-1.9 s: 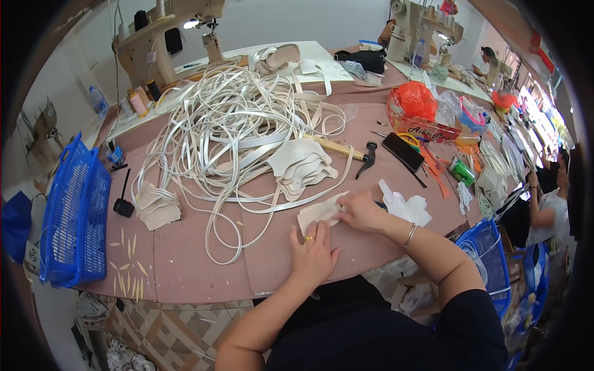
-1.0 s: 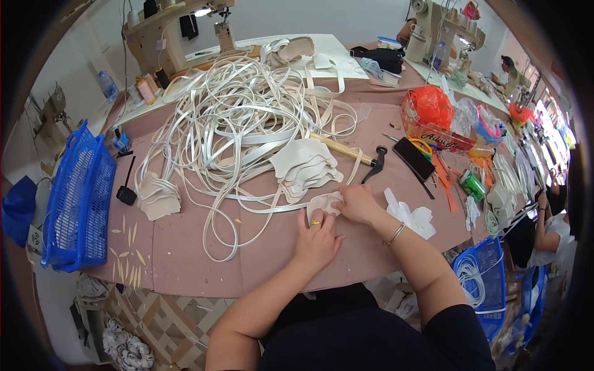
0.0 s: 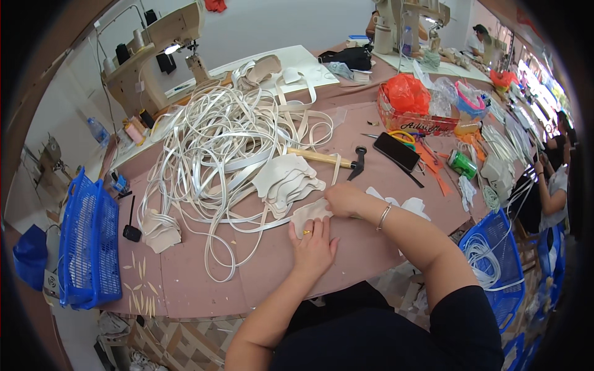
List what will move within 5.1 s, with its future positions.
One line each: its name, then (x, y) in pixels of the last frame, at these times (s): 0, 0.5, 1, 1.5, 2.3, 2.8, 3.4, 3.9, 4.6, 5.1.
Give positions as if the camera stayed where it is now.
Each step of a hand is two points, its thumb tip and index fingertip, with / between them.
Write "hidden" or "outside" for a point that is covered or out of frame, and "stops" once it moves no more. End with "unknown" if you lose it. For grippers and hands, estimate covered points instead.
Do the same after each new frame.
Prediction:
beige fabric piece with white backing: (311, 213) (291, 230) (295, 227) (296, 229) (300, 224) (298, 224) (327, 217) (318, 233) (294, 218) (305, 208)
left hand: (337, 238)/(326, 219) (325, 248)/(309, 230) (330, 247)/(311, 230) (332, 245)/(315, 226) (335, 246)/(317, 225) (335, 245)/(320, 224) (317, 225)/(316, 217) (309, 217)/(308, 222) (295, 221)/(289, 207) (306, 224)/(303, 215)
right hand: (329, 210)/(333, 202) (308, 222)/(311, 215) (318, 217)/(324, 209) (322, 216)/(328, 212) (330, 219)/(334, 220) (330, 225)/(336, 220) (336, 224)/(334, 211) (318, 212)/(314, 205) (300, 210)/(292, 208) (313, 209)/(313, 209)

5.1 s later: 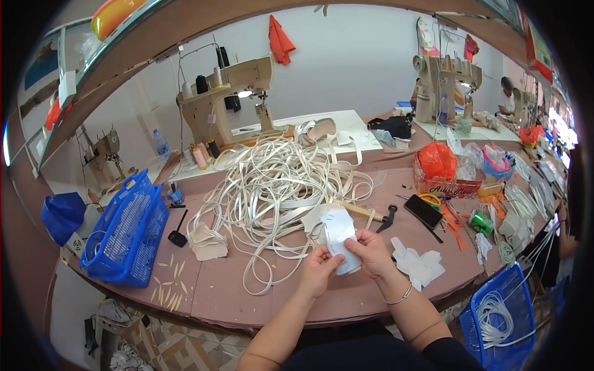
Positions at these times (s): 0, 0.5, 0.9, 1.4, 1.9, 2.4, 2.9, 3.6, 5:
beige fabric piece with white backing: (341, 239) (347, 248) (339, 257) (330, 260) (239, 258) (211, 254) stops
off-white fabric piece: (315, 215) (315, 215) (315, 215) (315, 215) (315, 215) (315, 215) (320, 219) (359, 175) (324, 279)
left hand: (338, 255)/(337, 249) (351, 281)/(345, 278) (324, 245)/(326, 243) (326, 252)/(327, 249) (247, 262)/(240, 261) (268, 239)/(253, 232) (323, 232)/(301, 222) (358, 230)/(341, 208) (188, 286)/(182, 286)
right hand: (346, 243)/(346, 243) (356, 228)/(346, 240) (344, 245)/(342, 256) (332, 242)/(330, 249) (350, 255)/(348, 258) (345, 238)/(348, 232) (328, 207)/(325, 200) (366, 179)/(371, 184) (371, 277)/(370, 270)

